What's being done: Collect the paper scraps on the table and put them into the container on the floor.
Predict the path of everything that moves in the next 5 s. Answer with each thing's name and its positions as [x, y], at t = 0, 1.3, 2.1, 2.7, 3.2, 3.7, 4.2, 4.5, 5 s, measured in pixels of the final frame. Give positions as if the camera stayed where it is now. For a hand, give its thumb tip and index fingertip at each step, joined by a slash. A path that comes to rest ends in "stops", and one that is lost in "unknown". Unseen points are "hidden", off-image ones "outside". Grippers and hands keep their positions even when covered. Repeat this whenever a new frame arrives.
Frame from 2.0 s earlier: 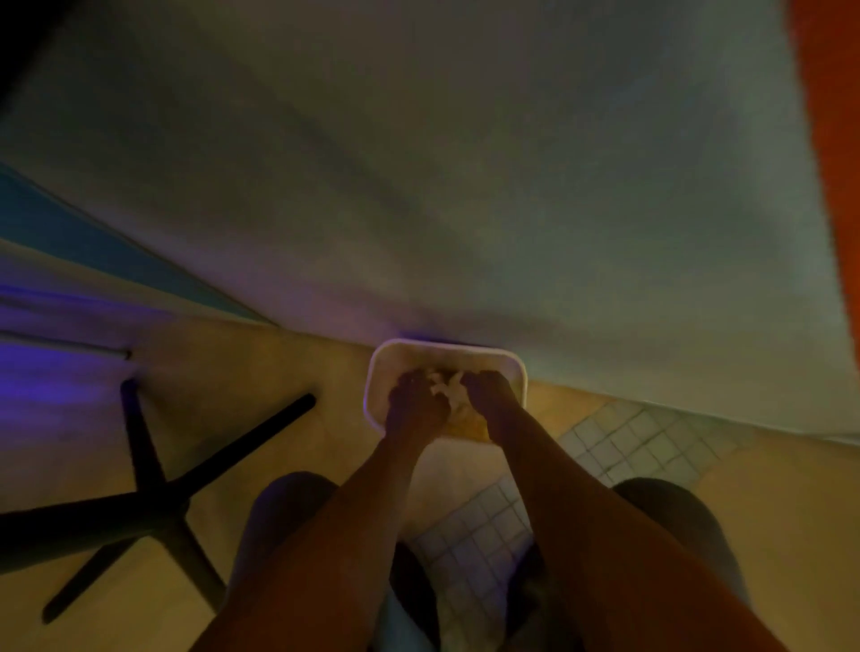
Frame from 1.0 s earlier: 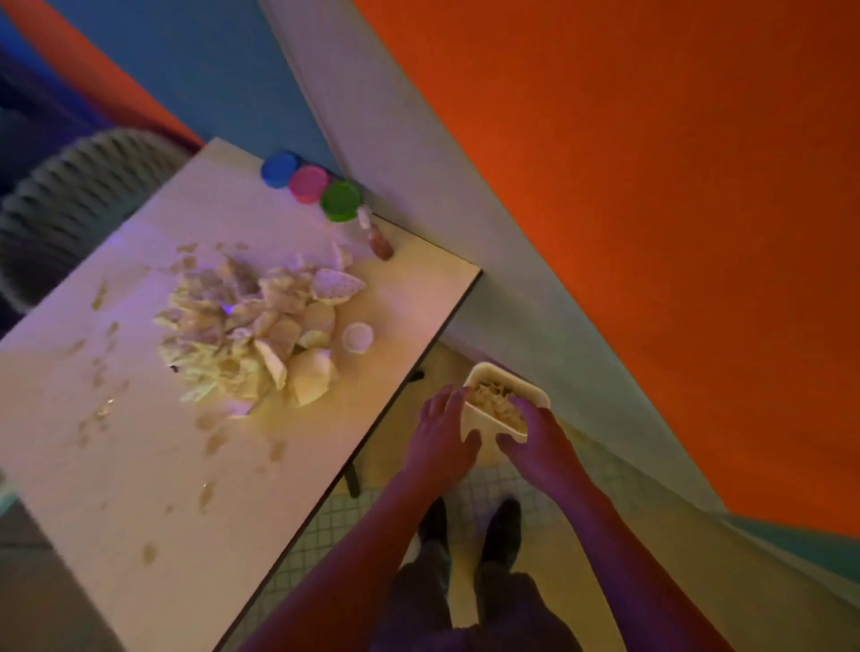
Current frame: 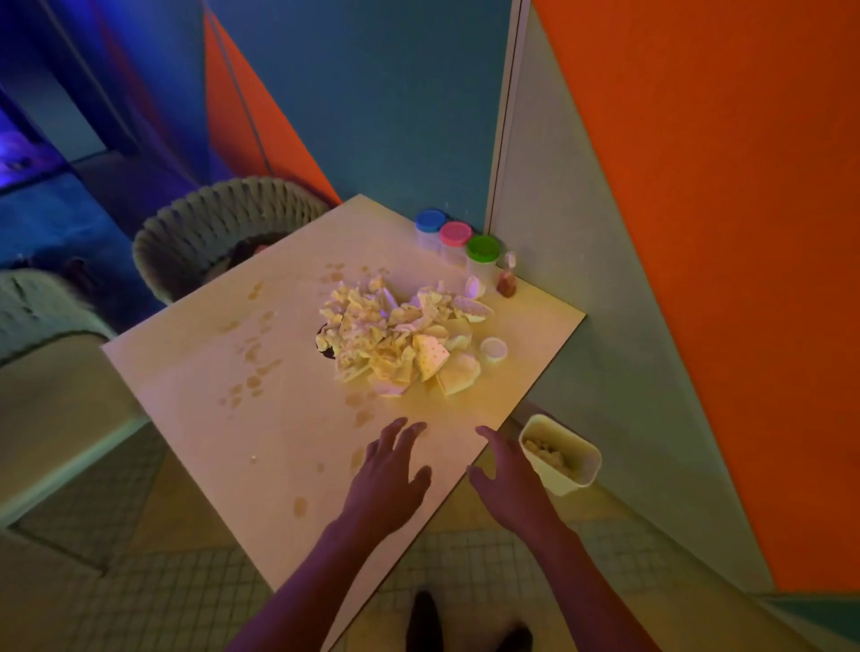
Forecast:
crumpled white paper scraps: [348, 312] [348, 312] [348, 312] [363, 301] [375, 317] [367, 274] [376, 314] [370, 295] [360, 293]
left hand: [429, 466]/[422, 418] [227, 461]/[233, 417] [282, 337]/[295, 318] [347, 275]/[361, 262] [375, 284]/[388, 276] [349, 248]/[354, 253] [362, 300]/[364, 294] [354, 272]/[349, 267] [327, 268]/[346, 264]
right hand: [468, 464]/[475, 425] [286, 469]/[305, 434] [340, 353]/[357, 336] [353, 297]/[374, 289] [356, 298]/[374, 291] [379, 288]/[374, 280] [351, 300]/[377, 300] [364, 311]/[379, 310] [364, 301]/[362, 297]

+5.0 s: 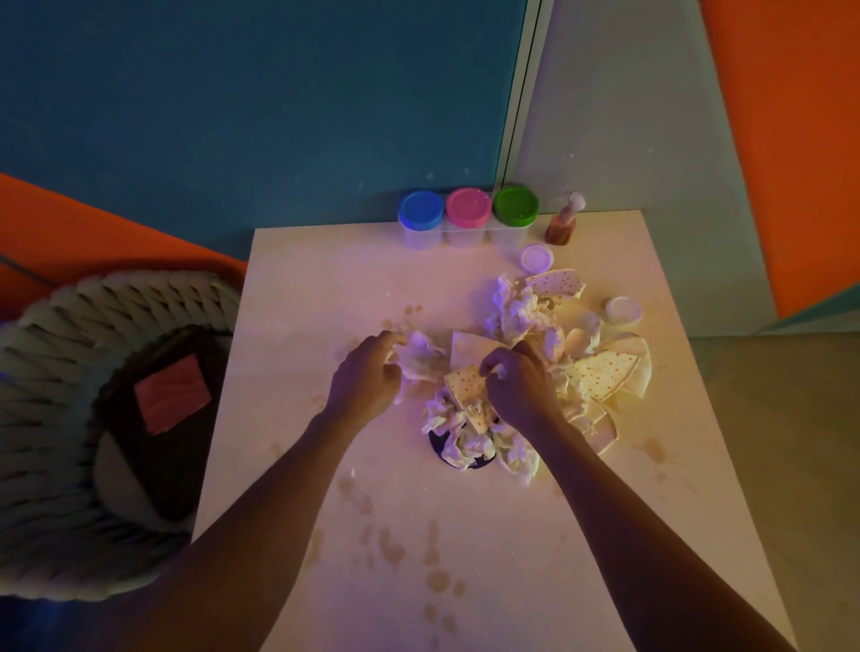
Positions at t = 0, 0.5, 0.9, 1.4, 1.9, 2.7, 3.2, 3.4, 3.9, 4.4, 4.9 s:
crumpled white paper scraps: [411, 358] [416, 353] [384, 363] [410, 392] [436, 357] [395, 367] [433, 416] [427, 421] [417, 430] [468, 463] [469, 478]
crumpled white paper scraps: [500, 444] [479, 433] [485, 441] [466, 437] [468, 443] [497, 440] [466, 464] [466, 465] [519, 488] [553, 503] [574, 499]
left hand: [387, 369]/[404, 344] [415, 374]/[407, 364] [380, 378]/[390, 355] [414, 395]/[404, 384] [440, 374]/[437, 345] [414, 369]/[391, 381] [447, 421]/[434, 410] [439, 428]/[422, 415] [421, 444]/[421, 438] [494, 487]/[490, 468] [501, 487]/[490, 501]
right hand: [497, 375]/[482, 371] [473, 430]/[476, 417] [482, 386]/[476, 385] [447, 449]/[470, 425] [456, 450]/[466, 443] [484, 430]/[499, 453] [448, 485]/[458, 451] [457, 477]/[464, 456] [516, 476]/[524, 475] [558, 526]/[564, 516] [585, 528]/[580, 506]

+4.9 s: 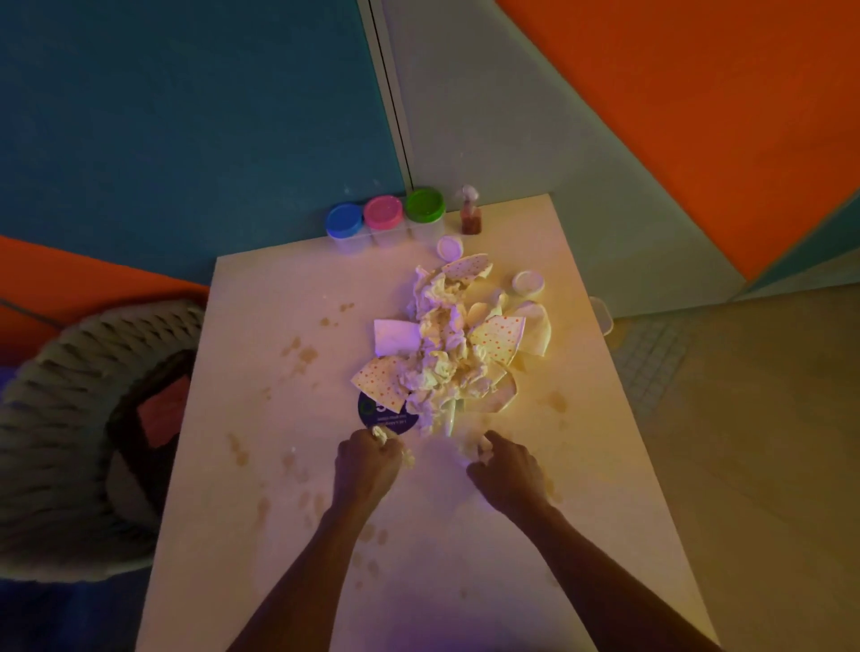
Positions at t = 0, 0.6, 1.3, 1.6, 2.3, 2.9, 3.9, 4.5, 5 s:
crumpled white paper scraps: [388, 441] [401, 376] [408, 360] [381, 362] [406, 415] [477, 493] [472, 468] [609, 458] [740, 409]
crumpled white paper scraps: [481, 450] [497, 403] [461, 371] [452, 371] [487, 445] [575, 502] [529, 470] [672, 455] [835, 426]
left hand: [393, 437]/[393, 453] [405, 389]/[415, 374] [415, 355]/[404, 353] [382, 354]/[379, 348] [430, 416]/[414, 404] [488, 482]/[477, 450] [481, 440]/[485, 431] [610, 430]/[607, 419] [737, 388]/[731, 378]
right hand: [476, 468]/[477, 452] [481, 395]/[491, 403] [457, 386]/[471, 354] [460, 373]/[472, 367] [468, 430]/[475, 435] [550, 487]/[554, 476] [506, 473]/[482, 451] [654, 443]/[618, 415] [802, 408]/[816, 401]

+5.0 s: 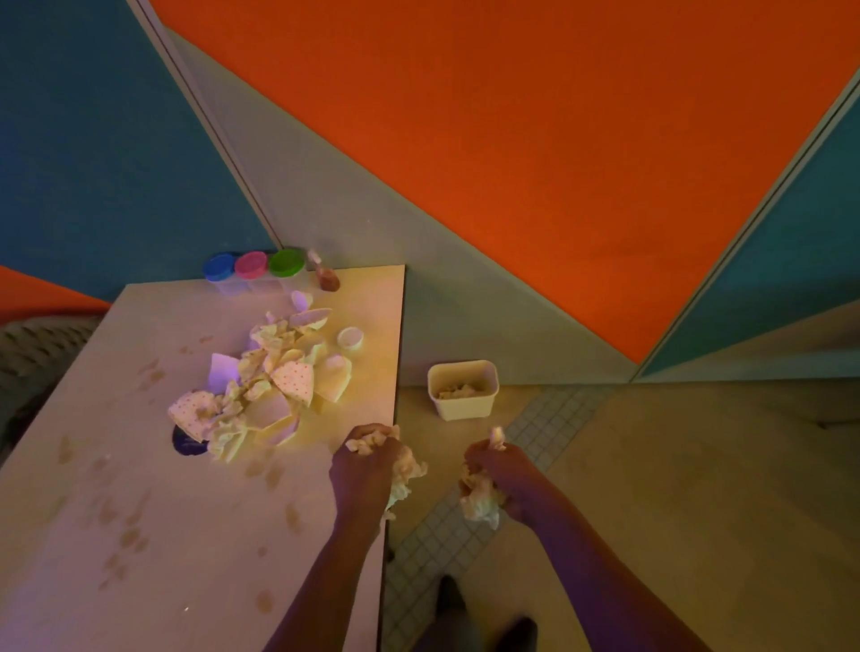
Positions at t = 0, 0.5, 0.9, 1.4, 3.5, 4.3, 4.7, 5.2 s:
crumpled white paper scraps: [390, 460] [451, 384] [454, 357] [455, 355] [449, 373] [449, 372] [449, 372] hidden
crumpled white paper scraps: [482, 488] [533, 415] [513, 373] [510, 370] [467, 374] [466, 371] [466, 371] hidden
left hand: [394, 442]/[389, 433] [456, 374]/[453, 367] [461, 350]/[456, 347] [457, 344]/[455, 346] [467, 379]/[445, 366] [451, 307]/[424, 294] [341, 348]/[311, 335] [241, 418]/[210, 403]
right hand: [466, 469]/[470, 464] [522, 391]/[518, 402] [497, 356]/[496, 357] [493, 353]/[494, 357] [473, 362]/[476, 364] [453, 288]/[449, 285] [366, 298]/[357, 287] [265, 339]/[256, 331]

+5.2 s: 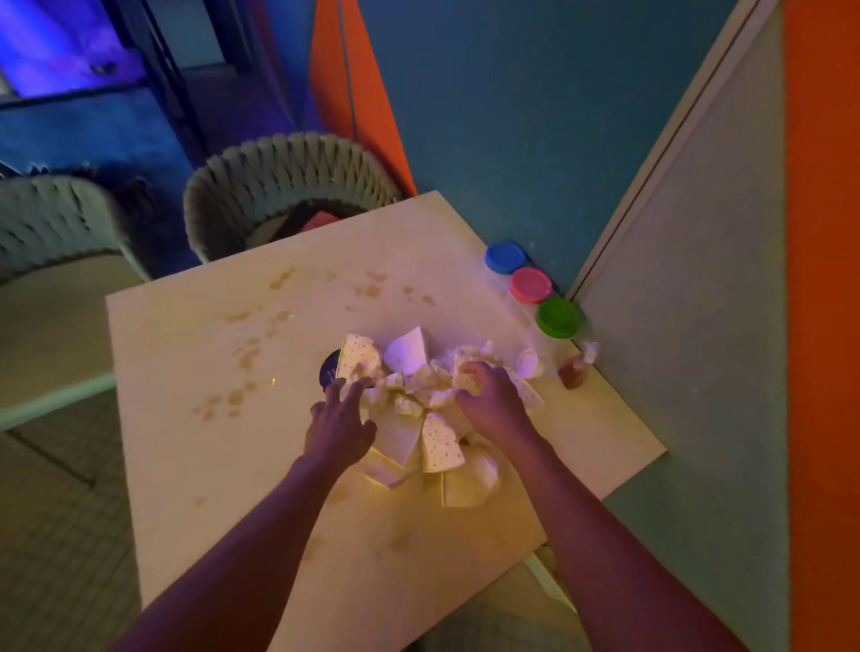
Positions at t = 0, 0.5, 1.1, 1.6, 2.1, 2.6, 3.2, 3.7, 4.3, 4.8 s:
crumpled white paper scraps: [383, 393] [373, 399] [359, 377] [392, 379] [405, 380] [353, 343] [373, 339] [363, 315] [355, 394] [353, 385]
crumpled white paper scraps: [468, 371] [449, 387] [449, 384] [475, 385] [467, 380] [474, 373] [471, 396] [466, 386] [467, 370] [458, 405]
left hand: [369, 425]/[368, 381] [356, 418]/[362, 402] [348, 388]/[362, 360] [402, 388]/[385, 376] [405, 388]/[399, 387] [357, 342]/[359, 344] [378, 348]/[368, 335] [371, 308]/[368, 314] [346, 396]/[353, 387] [346, 388]/[348, 386]
right hand: [458, 395]/[462, 371] [434, 399]/[436, 359] [441, 377]/[436, 371] [488, 337]/[481, 344] [476, 352]/[481, 340] [481, 329]/[481, 332] [449, 333]/[471, 342] [460, 331]/[474, 344] [464, 330]/[464, 328] [422, 356]/[442, 362]

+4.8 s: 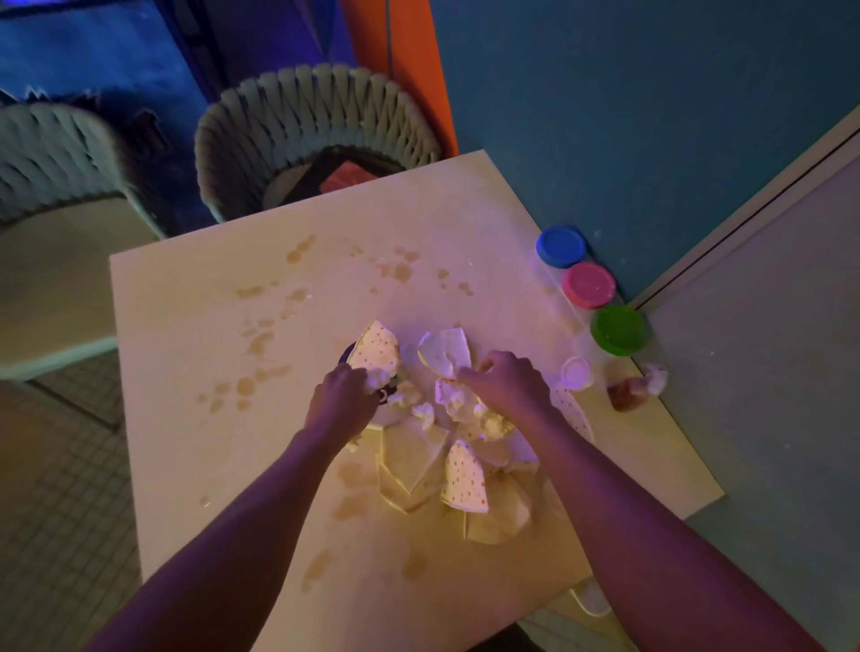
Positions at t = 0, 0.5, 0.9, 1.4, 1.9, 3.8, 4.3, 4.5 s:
crumpled white paper scraps: [376, 390] [413, 385] [395, 377] [413, 405] [410, 373] [587, 540] [570, 534] [578, 546]
crumpled white paper scraps: [489, 410] [492, 404] [530, 392] [571, 424] [629, 496] [589, 573] [576, 556] [578, 567]
left hand: [369, 395]/[370, 391] [410, 395]/[403, 380] [405, 379]/[398, 364] [424, 415]/[406, 410] [432, 361]/[413, 367] [595, 543]/[588, 533] [583, 541]/[574, 529] [584, 553]/[578, 528]
right hand: [458, 370]/[480, 374] [468, 375]/[480, 377] [515, 361]/[520, 370] [564, 393]/[561, 383] [633, 454]/[626, 468] [607, 569]/[597, 567] [585, 547]/[578, 543] [594, 556]/[585, 554]

